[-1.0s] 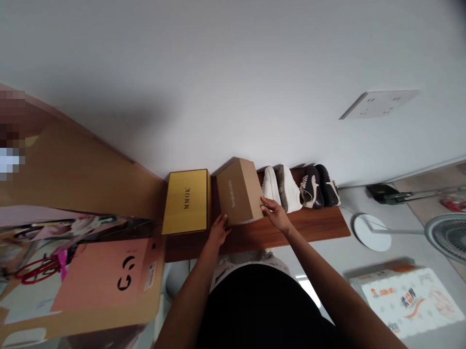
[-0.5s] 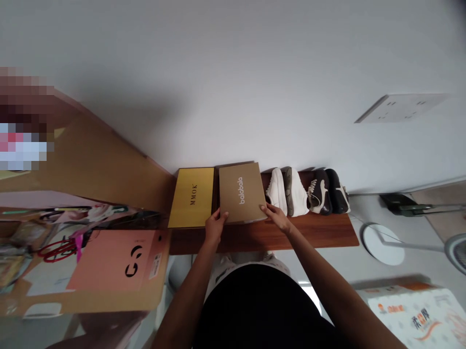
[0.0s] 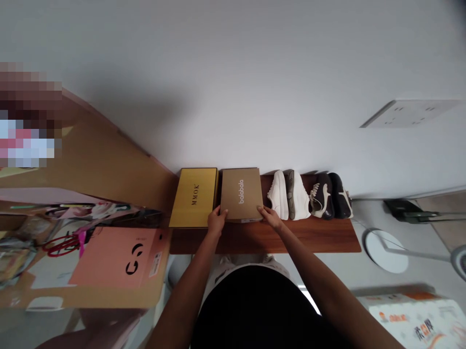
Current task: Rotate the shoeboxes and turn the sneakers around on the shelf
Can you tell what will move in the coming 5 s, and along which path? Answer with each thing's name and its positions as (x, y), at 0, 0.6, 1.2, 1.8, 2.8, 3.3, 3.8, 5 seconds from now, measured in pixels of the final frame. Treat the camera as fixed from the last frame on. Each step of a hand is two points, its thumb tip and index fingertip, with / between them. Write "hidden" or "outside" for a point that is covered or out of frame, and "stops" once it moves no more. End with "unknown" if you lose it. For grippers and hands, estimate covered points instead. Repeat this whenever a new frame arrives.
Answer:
black sneaker with cream laces: (322, 197) (322, 197) (322, 197) (322, 197) (323, 193) (315, 190) (317, 190) (318, 195)
left hand: (228, 210)/(223, 204) (246, 210)/(240, 200) (282, 219)/(278, 213) (286, 214)/(285, 214) (319, 217)/(315, 206) (327, 216)/(323, 210) (328, 210)/(326, 208) (184, 221)/(184, 221)
right hand: (258, 207)/(256, 208) (282, 209)/(281, 207) (298, 215)/(302, 213) (295, 216)/(294, 212) (341, 211)/(349, 207) (338, 216)/(343, 214) (333, 210)/(336, 210) unknown

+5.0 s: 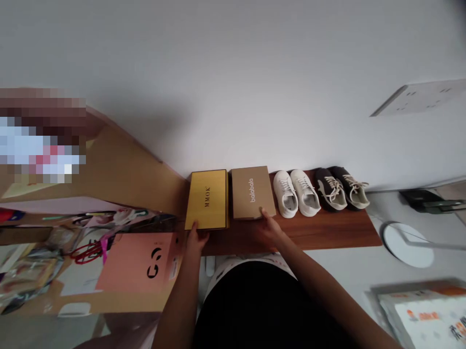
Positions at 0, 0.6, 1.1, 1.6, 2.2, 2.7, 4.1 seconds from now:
brown balabala shoebox: hidden (259, 198) (251, 192) stops
left hand: (198, 223)/(199, 223) (213, 238)/(218, 235) (219, 250)/(220, 235) unknown

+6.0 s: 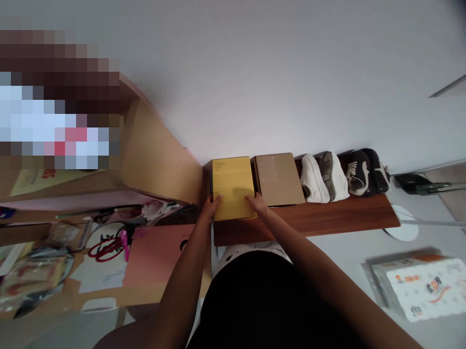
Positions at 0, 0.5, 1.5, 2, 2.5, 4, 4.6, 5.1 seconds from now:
left hand: (222, 196)/(219, 196) (221, 196)/(226, 198) (219, 209)/(217, 206) (232, 209)/(224, 201) (226, 208)/(230, 208) (218, 206)/(209, 199) (267, 190)/(257, 188) (275, 189)/(268, 185)

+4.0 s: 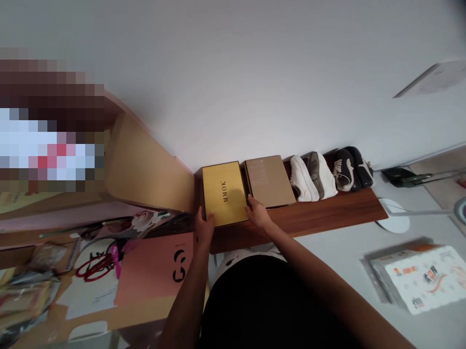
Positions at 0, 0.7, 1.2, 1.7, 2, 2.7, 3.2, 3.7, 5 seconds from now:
brown balabala shoebox: (269, 182) (267, 181) (275, 177) (273, 178) (275, 180) (282, 179) (277, 180) (269, 182) (266, 181)
left hand: (211, 212)/(202, 206) (259, 192)/(249, 191) (265, 191)/(258, 187) (274, 198)/(261, 191) (275, 199)/(261, 191) (266, 200)/(266, 201) (265, 198)/(256, 195) (260, 198)/(252, 196) (309, 198)/(300, 193)
right hand: (247, 206)/(246, 196) (284, 189)/(286, 182) (289, 185)/(287, 186) unknown

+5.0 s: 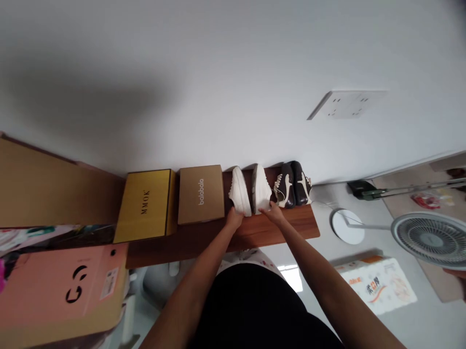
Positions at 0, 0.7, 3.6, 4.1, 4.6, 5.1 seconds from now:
left hand: (245, 214)/(239, 208) (251, 215)/(248, 211) (291, 200)/(290, 200) (288, 202)/(287, 199) (170, 246)/(172, 246) (126, 238)/(122, 237)
right hand: (260, 209)/(264, 206) (260, 211)/(263, 207) (300, 202)/(300, 202) (297, 201)/(298, 195) (220, 242)/(223, 240) (211, 217)/(220, 216)

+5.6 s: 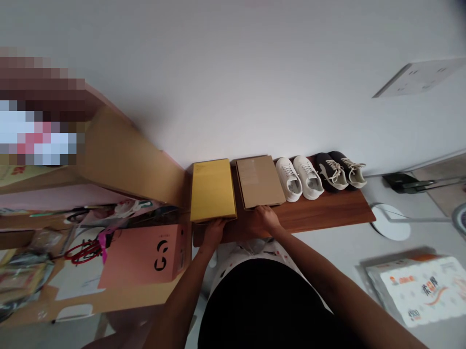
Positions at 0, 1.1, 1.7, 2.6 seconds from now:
left hand: (221, 228)/(229, 224) (303, 191)/(303, 190) (313, 192)/(305, 182) unknown
right hand: (259, 213)/(255, 212) (309, 188)/(307, 189) (338, 188)/(335, 185) (361, 177)/(359, 182)

